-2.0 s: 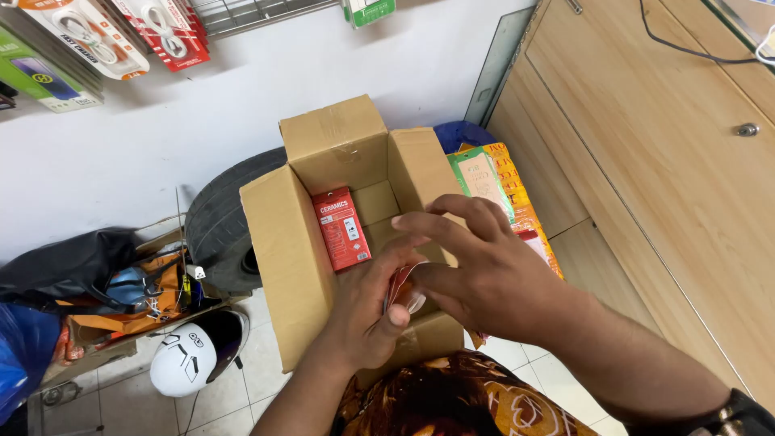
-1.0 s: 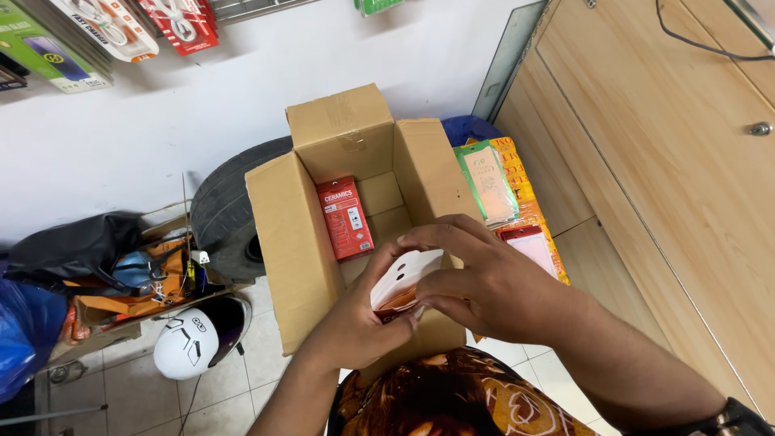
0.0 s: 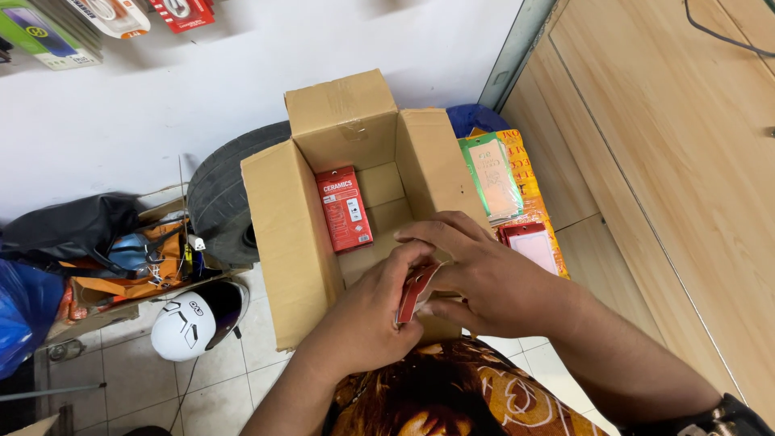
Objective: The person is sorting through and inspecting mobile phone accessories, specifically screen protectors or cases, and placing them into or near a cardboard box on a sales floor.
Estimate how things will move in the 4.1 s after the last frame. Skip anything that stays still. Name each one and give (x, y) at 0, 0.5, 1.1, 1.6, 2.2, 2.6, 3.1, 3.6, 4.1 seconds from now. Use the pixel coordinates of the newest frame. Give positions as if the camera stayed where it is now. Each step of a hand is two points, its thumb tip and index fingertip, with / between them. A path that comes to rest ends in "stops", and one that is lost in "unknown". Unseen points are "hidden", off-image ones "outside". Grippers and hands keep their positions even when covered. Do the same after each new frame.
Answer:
red Ceramics screen protector package: (414, 293) (415, 290) (417, 289) (412, 296) (414, 295) (415, 295) (417, 298) (412, 323) (420, 304)
pale pink-white screen protector sleeve: hidden hidden hidden hidden hidden hidden (420, 292) (423, 266) (537, 164)
left hand: (416, 316)/(425, 247) (422, 312)/(430, 249) (416, 309)/(428, 243) (416, 319)/(419, 255) (419, 319)/(419, 259) (421, 323)/(423, 261) (432, 308)/(441, 258) (436, 301)/(451, 273) (408, 268)/(449, 246)
right hand: (430, 315)/(426, 307) (430, 307)/(423, 299) (447, 295)/(443, 283) (435, 306)/(421, 289) (437, 307)/(423, 294) (437, 310)/(425, 294) (451, 283)/(452, 273) (484, 227)/(496, 217) (591, 153)/(596, 147)

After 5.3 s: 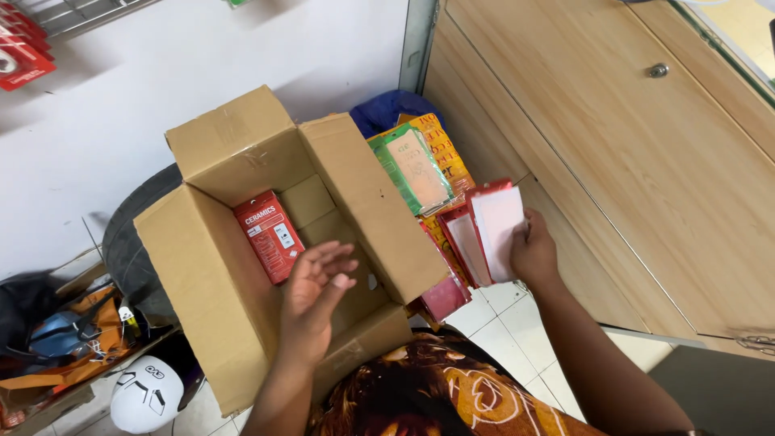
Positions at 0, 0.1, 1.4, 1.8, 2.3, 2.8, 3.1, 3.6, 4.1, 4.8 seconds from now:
red Ceramics screen protector package: (480, 230) (477, 243) (464, 215) stops
pale pink-white screen protector sleeve: (500, 233) (497, 245) (485, 253) stops
red Ceramics screen protector package: (270, 236) (270, 236) (266, 235) (310, 296) (280, 312) (317, 323) (326, 317) (334, 324) (342, 333) (320, 284)
pale pink-white screen protector sleeve: hidden hidden hidden hidden hidden hidden hidden (351, 294) (412, 271) (364, 299)
left hand: (345, 278)/(336, 245) (327, 285)/(321, 261) (276, 305)/(253, 283) (273, 277)/(261, 256) (249, 343)/(300, 269) (314, 376)/(320, 271) (317, 371)/(336, 277) (349, 320)/(363, 293) (263, 337)/(334, 283) (345, 294)/(329, 240)
right hand: (517, 227)/(521, 209) (513, 237)/(518, 221) (298, 252)/(303, 243) (360, 303)/(358, 294) (360, 320)/(359, 283) (345, 351)/(332, 345) (342, 347)/(334, 344) (363, 321)/(378, 242) (433, 233)/(420, 199) (369, 364)/(378, 270)

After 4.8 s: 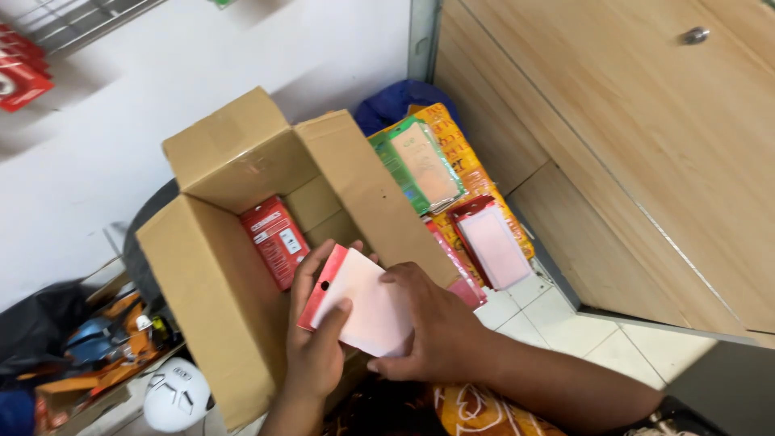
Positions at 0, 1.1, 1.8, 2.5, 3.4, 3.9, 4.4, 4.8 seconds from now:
red Ceramics screen protector package: (327, 288) (468, 214) stops
pale pink-white screen protector sleeve: (369, 305) (473, 247) stops
red Ceramics screen protector package: (277, 241) (277, 241) (285, 240) (306, 316) (220, 352) (216, 350) (232, 339) (246, 344)
left hand: (347, 301)/(330, 244) (283, 317)/(277, 300) (291, 332)/(287, 317) (266, 299)/(268, 285) (215, 394)/(280, 264) (212, 392)/(280, 266) (222, 389)/(284, 259) (239, 394)/(295, 263)
right hand: (377, 373)/(383, 274) (335, 244)/(343, 218) (314, 263)/(326, 265) (370, 322)/(362, 310) (302, 340)/(284, 329) (295, 331)/(285, 322) (285, 349)/(279, 334) (300, 338)/(296, 324)

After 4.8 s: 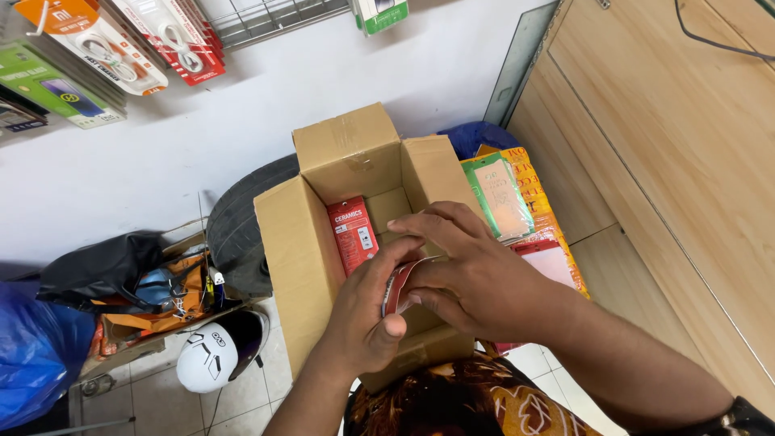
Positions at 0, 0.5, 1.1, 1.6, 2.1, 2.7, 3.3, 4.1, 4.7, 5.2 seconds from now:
red Ceramics screen protector package: (403, 286) (407, 289) (408, 294) (407, 298) (410, 304) (411, 304) (410, 309) (437, 264) (574, 230) (514, 235)
pale pink-white screen protector sleeve: hidden hidden hidden (411, 277) (414, 284) (410, 281) (458, 263) (459, 326) (580, 260) (529, 266)
left hand: (394, 325)/(416, 240) (407, 316)/(418, 248) (399, 319)/(419, 251) (373, 320)/(424, 256) (385, 321)/(421, 257) (388, 317)/(417, 251) (437, 316)/(442, 270) (461, 278)/(466, 248) (402, 269)/(396, 237) (330, 290)/(303, 260)
right hand: (415, 303)/(412, 291) (423, 315)/(416, 306) (431, 310)/(423, 310) (424, 307)/(414, 286) (424, 315)/(411, 305) (431, 306)/(420, 302) (493, 251)/(487, 232) (465, 283)/(482, 264) (560, 285)/(616, 247) (520, 276)/(577, 232)

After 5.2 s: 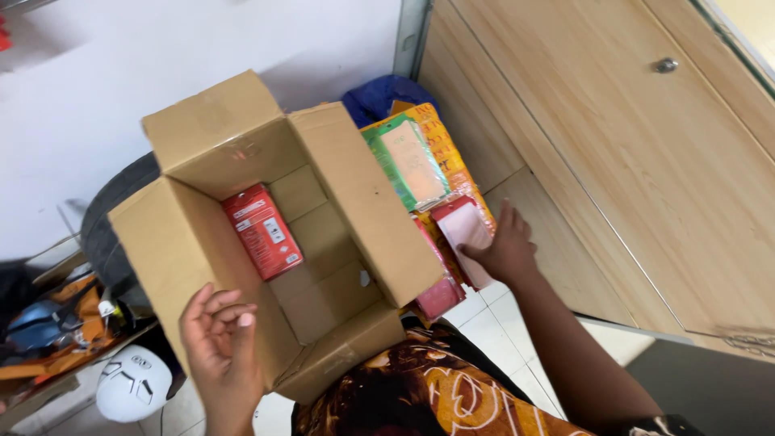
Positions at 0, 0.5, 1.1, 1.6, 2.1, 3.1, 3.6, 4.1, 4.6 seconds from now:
red Ceramics screen protector package: (263, 231) (263, 231) (273, 229) (300, 303) (269, 378) (321, 347) (329, 348) (329, 357) (321, 383)
left hand: (247, 317)/(209, 289) (273, 314)/(238, 289) (284, 323)/(250, 294) (271, 305)/(237, 272) (209, 422)/(296, 338) (328, 397)/(310, 292) (338, 397)/(323, 295) (317, 422)/(317, 295) outside/(344, 311)
right hand: (460, 252)/(509, 200) (273, 265)/(270, 227) (291, 243)/(305, 221) (346, 322)/(343, 303) (356, 349)/(355, 325) (336, 367)/(326, 346) (349, 356)/(325, 350) (352, 364)/(349, 350) outside/(323, 375)

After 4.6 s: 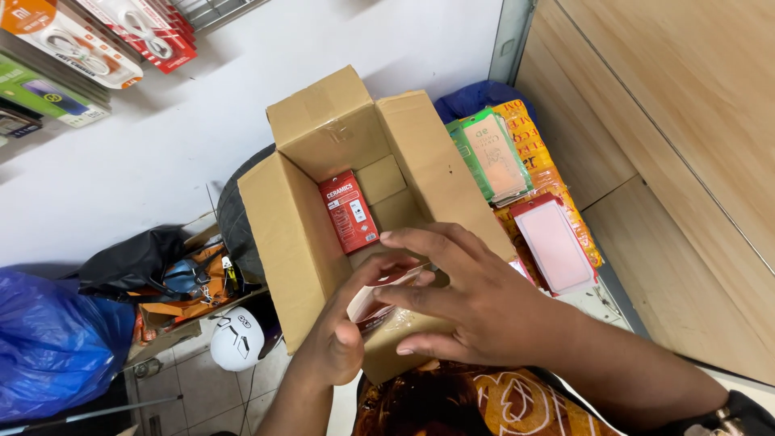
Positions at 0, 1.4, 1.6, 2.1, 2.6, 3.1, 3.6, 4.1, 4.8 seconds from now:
red Ceramics screen protector package: (383, 300) (407, 306) (399, 306) (360, 292) (358, 293) (347, 318) (313, 321) (385, 277) (535, 194)
pale pink-white screen protector sleeve: hidden hidden hidden hidden hidden hidden (447, 250) (407, 333) (562, 206)
left hand: (335, 332)/(407, 254) (413, 392)/(411, 263) (412, 391)/(410, 266) (361, 368)/(375, 243) (353, 374)/(377, 257) (380, 381)/(370, 271) (336, 349)/(358, 267) (368, 283)/(412, 255) (452, 272)/(432, 234)
right hand: (400, 350)/(385, 291) (414, 330)/(392, 303) (409, 329)/(390, 310) (372, 333)/(363, 314) (367, 324)/(355, 306) (358, 335)/(358, 324) (498, 223)/(506, 218) (421, 297)/(427, 262) (541, 251)/(573, 225)

